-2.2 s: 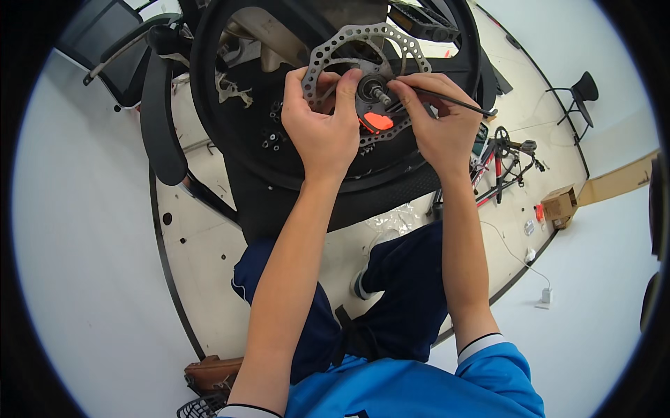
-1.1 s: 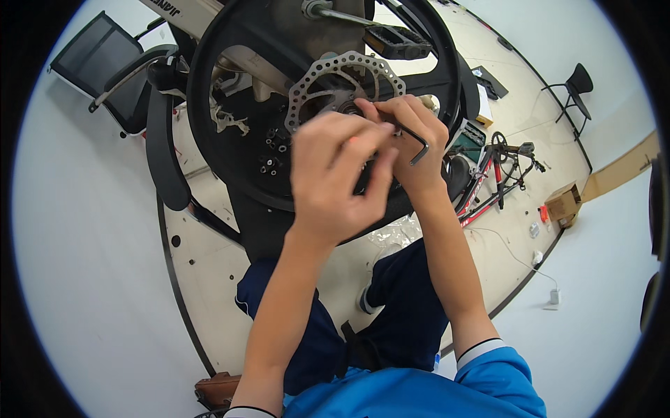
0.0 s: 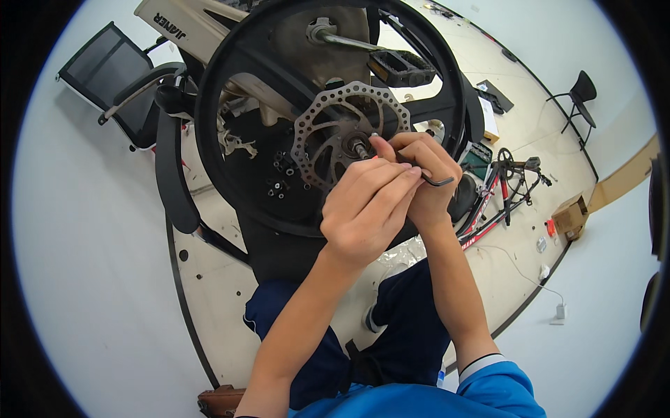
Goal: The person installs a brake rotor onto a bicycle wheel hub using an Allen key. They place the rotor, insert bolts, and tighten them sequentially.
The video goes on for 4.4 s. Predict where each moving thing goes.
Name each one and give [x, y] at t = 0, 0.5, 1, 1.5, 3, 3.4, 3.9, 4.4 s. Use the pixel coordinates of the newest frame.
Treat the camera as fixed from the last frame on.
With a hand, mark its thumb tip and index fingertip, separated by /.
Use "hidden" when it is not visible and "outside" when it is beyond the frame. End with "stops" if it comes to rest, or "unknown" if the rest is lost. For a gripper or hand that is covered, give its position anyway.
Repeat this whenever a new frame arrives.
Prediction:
black L-shaped Allen key: [427, 178] [412, 181] [386, 180] [404, 173] [429, 180] [430, 134] [426, 135] [447, 139]
left hand: [410, 176]/[411, 165] [402, 178]/[407, 160] [385, 168]/[384, 149] [393, 164]/[397, 151] [407, 179]/[413, 160] [307, 139]/[291, 129] [307, 134]/[304, 124] [297, 179]/[301, 169]
right hand: [375, 148]/[397, 156] [393, 161]/[390, 145] [379, 160]/[379, 143] [386, 156]/[385, 136] [396, 151]/[399, 139] [412, 141]/[412, 127] [406, 143]/[406, 130] [436, 136]/[434, 128]

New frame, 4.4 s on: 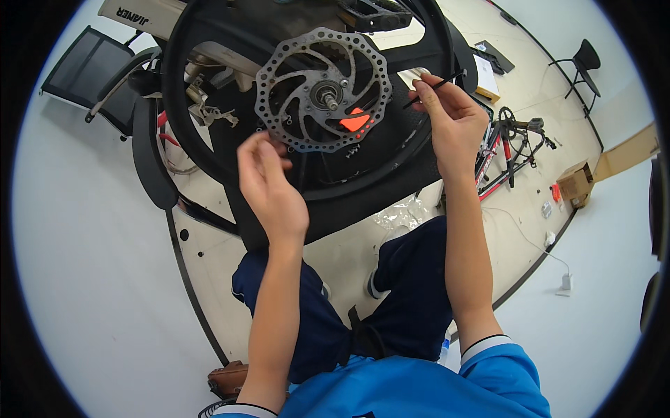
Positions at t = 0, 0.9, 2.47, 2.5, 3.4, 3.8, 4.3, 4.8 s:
black L-shaped Allen key: [433, 88] [360, 99] hidden hidden [353, 81] stops
left hand: [269, 140]/[276, 130] [304, 78]/[267, 68] [303, 65]/[284, 61] [300, 65]/[281, 61] [302, 69]/[283, 59] [302, 64]/[284, 52] [306, 61]/[287, 51] [300, 59]/[285, 50]
right hand: [421, 85]/[419, 77] [364, 100]/[368, 90] [380, 92]/[369, 84] [378, 91]/[367, 83] [363, 91]/[365, 84] [359, 86]/[364, 77] [365, 85]/[366, 79] [354, 90]/[356, 86]

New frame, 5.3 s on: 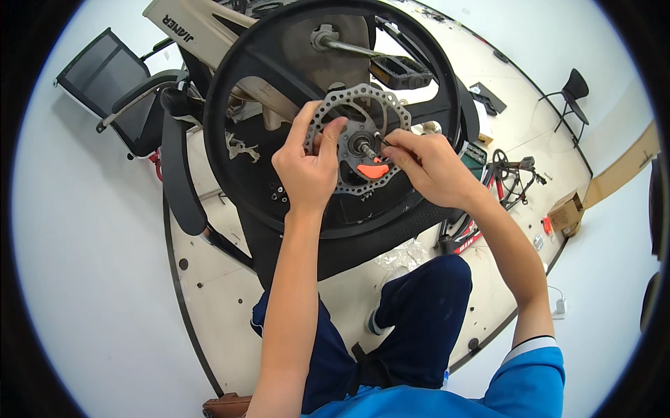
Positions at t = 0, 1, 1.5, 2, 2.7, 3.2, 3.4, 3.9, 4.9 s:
right hand: [388, 154]/[388, 151] [398, 150]/[404, 148] [401, 145]/[407, 143] [394, 151]/[407, 153] [388, 149]/[396, 147] [374, 160]/[379, 164] [394, 157]/[399, 163] [410, 148]/[393, 140] [412, 135]/[396, 134]

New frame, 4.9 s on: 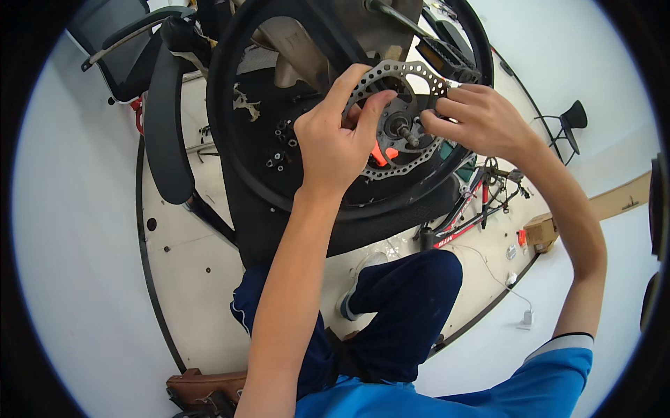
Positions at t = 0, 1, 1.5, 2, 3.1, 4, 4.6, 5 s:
left hand: [386, 93]/[370, 70] [389, 92]/[374, 71] [393, 92]/[377, 72] [388, 92]/[370, 69] [385, 92]/[367, 72] [380, 95]/[363, 75] [375, 90]/[352, 68] [377, 89]/[358, 69]
right hand: [441, 122]/[430, 116] [451, 119]/[434, 113] [447, 109]/[438, 111] [437, 103]/[430, 109] [434, 131]/[424, 122] [444, 126]/[450, 132] [435, 114]/[426, 120] [435, 113]/[426, 121]

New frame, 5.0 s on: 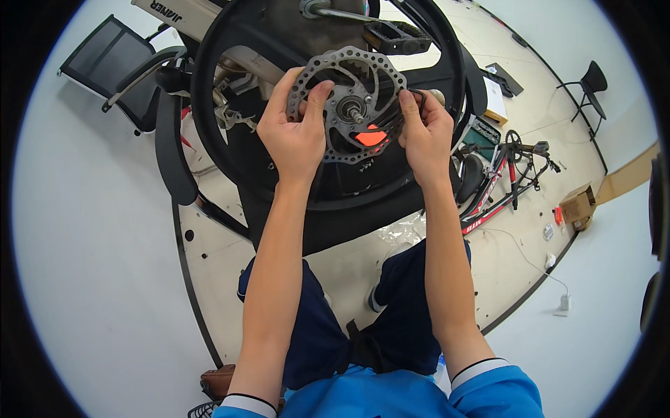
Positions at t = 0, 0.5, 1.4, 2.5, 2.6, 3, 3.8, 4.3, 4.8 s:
black L-shaped Allen key: [417, 94] [418, 98] [442, 122] [425, 115] [427, 115] [428, 120] [423, 117] [440, 63] [412, 87]
left hand: [328, 83]/[311, 71] [330, 82]/[313, 71] [369, 169]/[359, 168] [341, 100]/[338, 90] [346, 100]/[343, 92] [343, 94]/[340, 84] [345, 99]/[344, 88] [352, 100]/[353, 89] [348, 100]/[352, 84]
right hand: [401, 91]/[399, 101] [402, 91]/[399, 104] [449, 101]/[441, 117] [416, 111]/[414, 118] [417, 113]/[415, 119] [419, 114]/[416, 120] [418, 117]/[416, 123] [420, 70]/[417, 71] [441, 75]/[412, 80]

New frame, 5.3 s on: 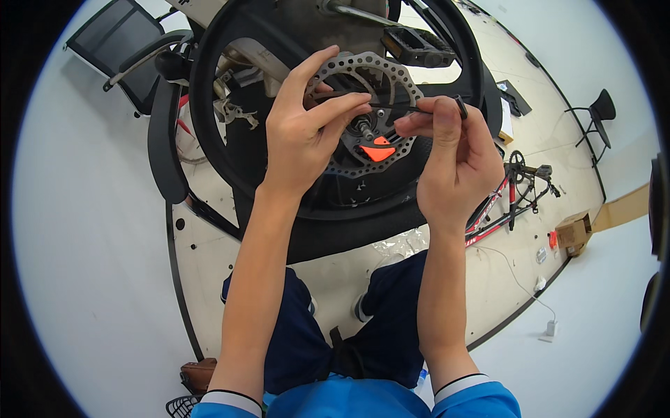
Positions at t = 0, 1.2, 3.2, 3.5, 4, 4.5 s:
black L-shaped Allen key: [419, 109] [405, 126] [416, 112] [417, 122] [402, 110] [413, 114]
left hand: [357, 108]/[364, 91] [356, 113]/[365, 96] [363, 113]/[376, 98] [364, 118]/[372, 102] [367, 118]/[377, 97] [369, 118]/[384, 95]
right hand: [445, 103]/[422, 103] [375, 112]/[391, 103] [385, 109]/[399, 92] [388, 115]/[399, 99] stops

